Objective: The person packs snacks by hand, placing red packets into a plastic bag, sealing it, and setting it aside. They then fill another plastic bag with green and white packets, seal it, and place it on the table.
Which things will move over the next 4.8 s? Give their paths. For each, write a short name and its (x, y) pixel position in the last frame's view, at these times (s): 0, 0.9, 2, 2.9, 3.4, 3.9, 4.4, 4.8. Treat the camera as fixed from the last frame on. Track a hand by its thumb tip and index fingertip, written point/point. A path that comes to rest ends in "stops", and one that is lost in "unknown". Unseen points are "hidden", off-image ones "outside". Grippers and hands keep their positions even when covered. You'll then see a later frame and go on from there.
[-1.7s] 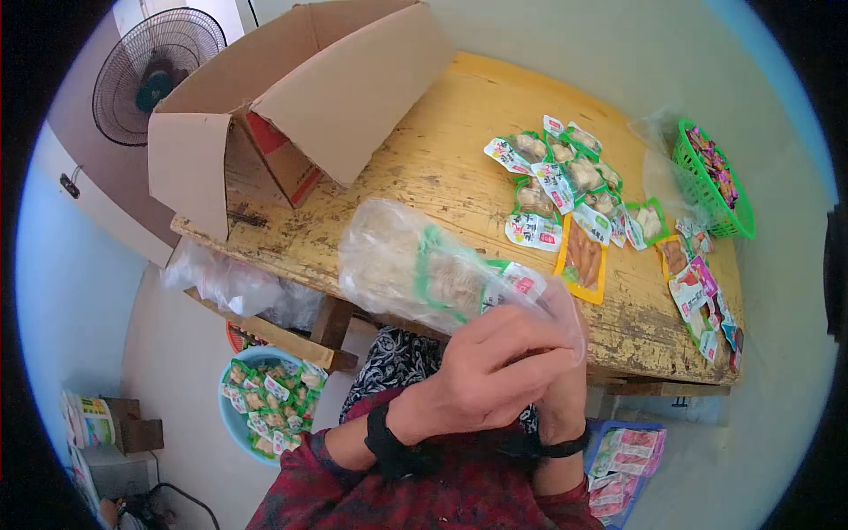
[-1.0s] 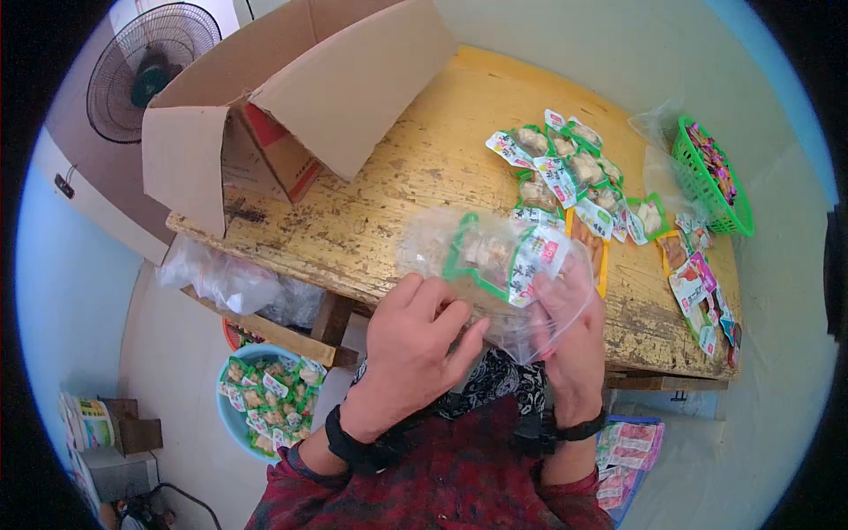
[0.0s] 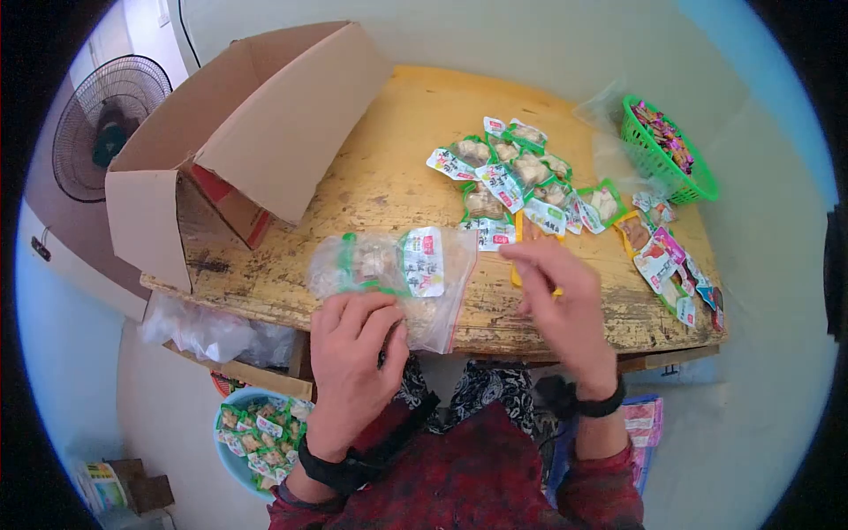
green and white snack packet: (486, 213) (493, 274) (565, 341) (521, 398) (497, 401) (498, 413) (501, 429) (498, 422)
left hand: (398, 331)/(398, 315) (388, 339)/(390, 320) (501, 418)/(502, 390) (509, 411)/(511, 381) (498, 407)/(494, 394) (501, 415)/(497, 407) (493, 439)/(471, 440) (488, 430)/(468, 435)
right hand: (521, 270)/(507, 254) (495, 325)/(505, 264) (584, 345)/(585, 324) (522, 415)/(523, 394) (493, 428)/(516, 414) (499, 435)/(516, 422) (495, 449)/(501, 429) (494, 443)/(503, 422)

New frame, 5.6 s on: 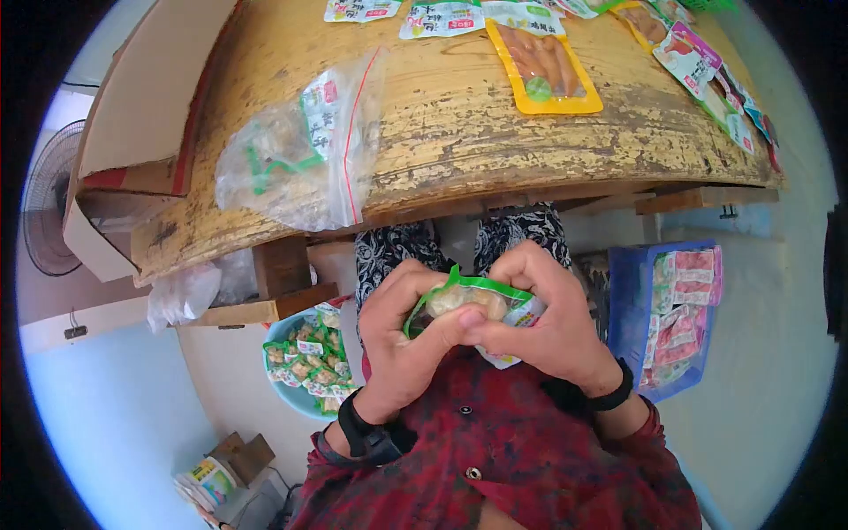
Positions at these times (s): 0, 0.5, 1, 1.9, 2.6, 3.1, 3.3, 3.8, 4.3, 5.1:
clear zip bag with red seal: (301, 148) (301, 148) (301, 148) (301, 148) (301, 148) (301, 148) (301, 148) (301, 148) (301, 148) (263, 156)
green and white snack packet: (292, 134) (292, 134) (292, 134) (292, 134) (292, 134) (292, 134) (292, 134) (292, 134) (292, 134) (262, 144)
green and white snack packet: (473, 309) (480, 311) (485, 284) (483, 288) (510, 318) (521, 293) (512, 285) (490, 286) (524, 160) (325, 153)
left hand: (475, 313)/(454, 290) (468, 309)/(460, 288) (465, 258)/(464, 243) (442, 275)/(433, 222) (480, 350)/(493, 317) (464, 332)/(369, 201) (471, 328)/(396, 199) (428, 308)/(392, 203) (352, 262)/(248, 234) (262, 206)/(235, 194)
right hand: (464, 329)/(492, 287) (471, 338)/(491, 295) (478, 300)/(498, 268) (493, 323)/(471, 301) (537, 298)/(510, 208) (552, 307)/(583, 178) (550, 297)/(568, 178) (564, 288)/(606, 224) (564, 169)/(573, 159) (378, 176)/(349, 157)

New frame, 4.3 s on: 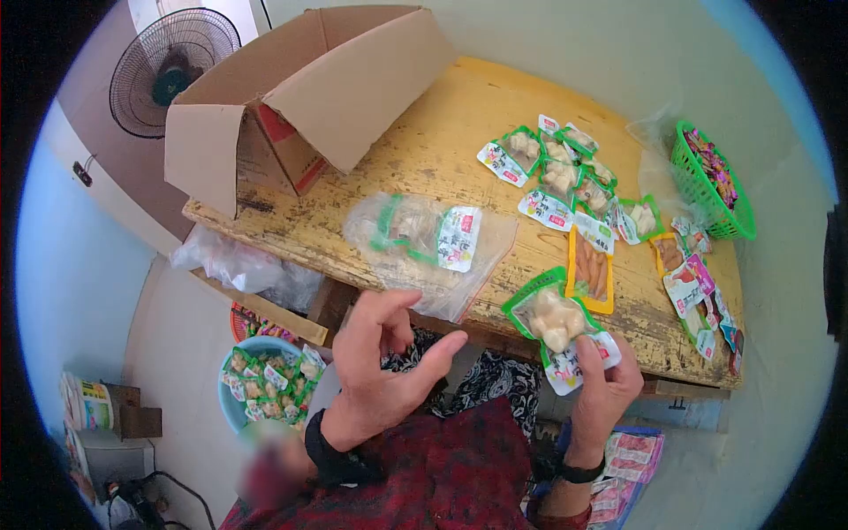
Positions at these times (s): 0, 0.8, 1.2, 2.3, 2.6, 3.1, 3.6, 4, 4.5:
clear zip bag with red seal: (431, 248) (415, 236) (399, 238) (428, 281) (442, 284) (448, 292) (465, 264) (458, 266) (455, 277)
green and white snack packet: (427, 231) (415, 225) (400, 222) (392, 269) (398, 274) (408, 256) (437, 233) (427, 240) (440, 237)
green and white snack packet: (560, 329) (476, 273) (439, 276) (459, 267) (468, 265) (466, 290) (482, 272) (478, 281) (452, 293)
left hand: (456, 341)/(415, 288) (441, 281)/(435, 264) (415, 305)/(403, 291) (501, 348)/(503, 326) (356, 281)/(327, 232) (394, 285)/(369, 250) (416, 277)/(376, 207) (389, 301)/(384, 236) (415, 284)/(399, 237)
right hand: (580, 342)/(586, 338) (495, 303)/(494, 287) (479, 308)/(464, 291) (506, 295)/(497, 274) (518, 303)/(510, 285) (514, 301)/(515, 286) (523, 277)/(528, 266) (523, 291)/(515, 266) (493, 297)/(489, 268)

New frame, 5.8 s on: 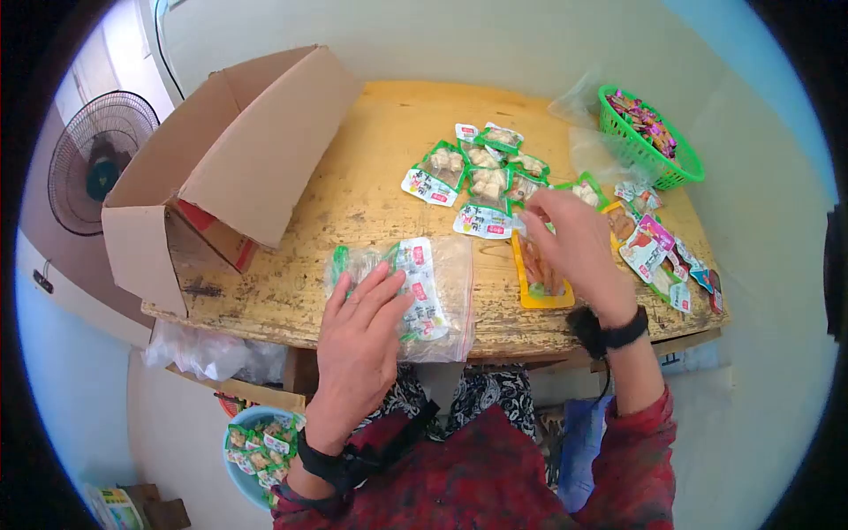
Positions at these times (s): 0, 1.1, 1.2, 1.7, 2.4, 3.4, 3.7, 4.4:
clear zip bag with red seal: (404, 297) (398, 292) (404, 293) (402, 297) (385, 300) (399, 279) (400, 279) (401, 288)
green and white snack packet: (408, 315) (351, 324) (358, 325) (369, 328) hidden hidden hidden hidden
pair of green and white snack packets: (486, 197) (550, 273) (545, 287) (486, 297) (393, 276) (382, 262) stops
green and white snack packet: (525, 189) (525, 189) (525, 189) (525, 189) (525, 189) (528, 191) (531, 185) (532, 289)
left hand: (385, 329)/(408, 299) (474, 337)/(452, 292) (477, 331)/(461, 299) (474, 322)/(474, 316) (465, 347)/(459, 325) (421, 327)/(418, 298) (420, 329)/(419, 301) (452, 339)/(432, 303)
right hand: (523, 218)/(536, 215) (564, 278)/(576, 275) (563, 289)/(573, 284) (511, 294)/(510, 279) (430, 286)/(436, 249) (534, 212)/(544, 186) (541, 202)/(549, 186) (563, 285)/(562, 285)

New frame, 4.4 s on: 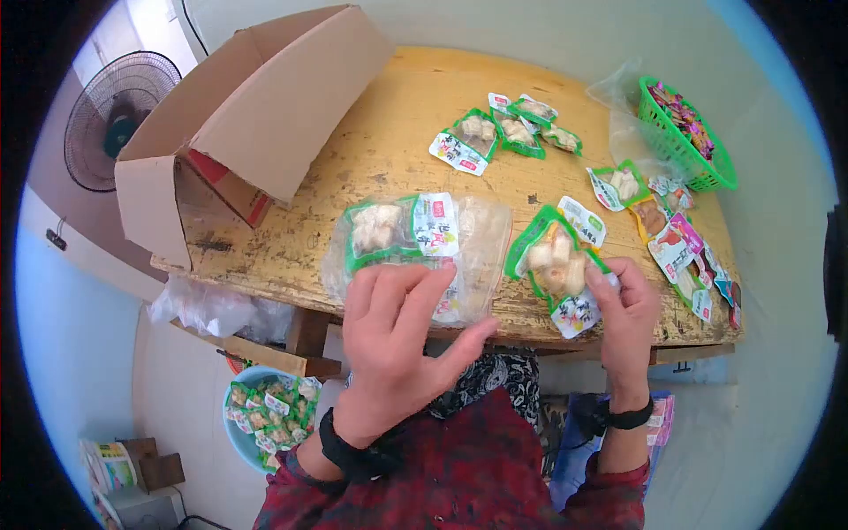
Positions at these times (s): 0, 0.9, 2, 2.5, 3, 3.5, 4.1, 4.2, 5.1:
clear zip bag with red seal: (417, 254) (408, 265) (407, 264) (406, 260) (361, 181) (410, 178) (496, 83) (506, 89) (513, 127)
pair of green and white snack packets: (400, 227) (388, 231) (383, 227) (385, 224) (353, 192) hidden hidden hidden hidden
green and white snack packet: (558, 272) (455, 274) (393, 284) (390, 282) (369, 223) hidden hidden hidden hidden
left hand: (467, 315)/(450, 274) (487, 332)/(493, 318) (486, 327)/(488, 312) (481, 338)/(477, 315) (428, 336)/(424, 307) (448, 246)/(380, 149) (477, 140)/(438, 58) (494, 139)/(458, 67) (487, 189)/(478, 143)
right hand: (591, 272)/(589, 271) (486, 267)/(484, 269) (453, 275)/(457, 253) (472, 272)/(501, 194) (409, 100)/(366, 35) (433, 110)/(382, 51) (519, 172)/(550, 88) (517, 165)/(546, 92) (521, 185)/(529, 125)

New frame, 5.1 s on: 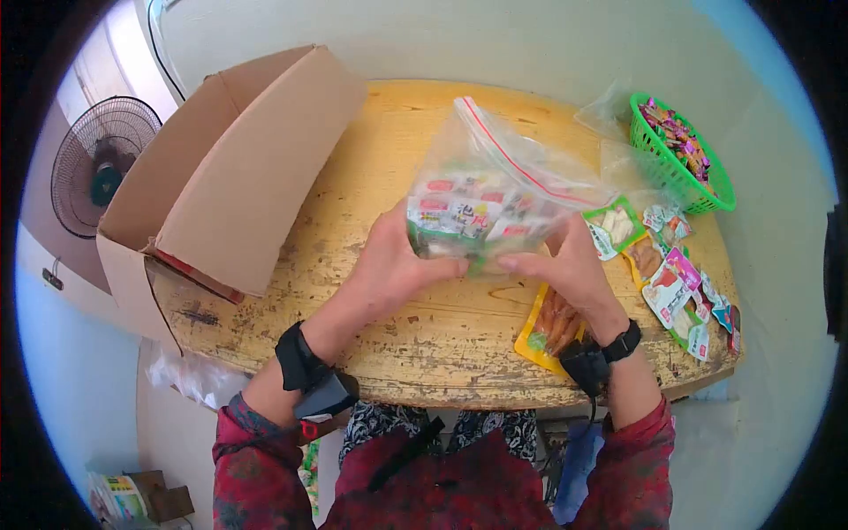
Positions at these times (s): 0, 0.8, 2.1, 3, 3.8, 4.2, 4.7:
clear zip bag with red seal: (493, 192) (498, 206) (525, 233) (319, 377) (447, 193) (462, 218) (474, 230)
left hand: (465, 268)/(456, 211) (464, 277)/(475, 221) (464, 288)/(460, 230) (329, 467)/(298, 385) (431, 269)/(423, 215) (444, 300)/(444, 237) (453, 287)/(446, 242)
right hand: (503, 262)/(511, 186) (517, 240)/(523, 181) outside unknown

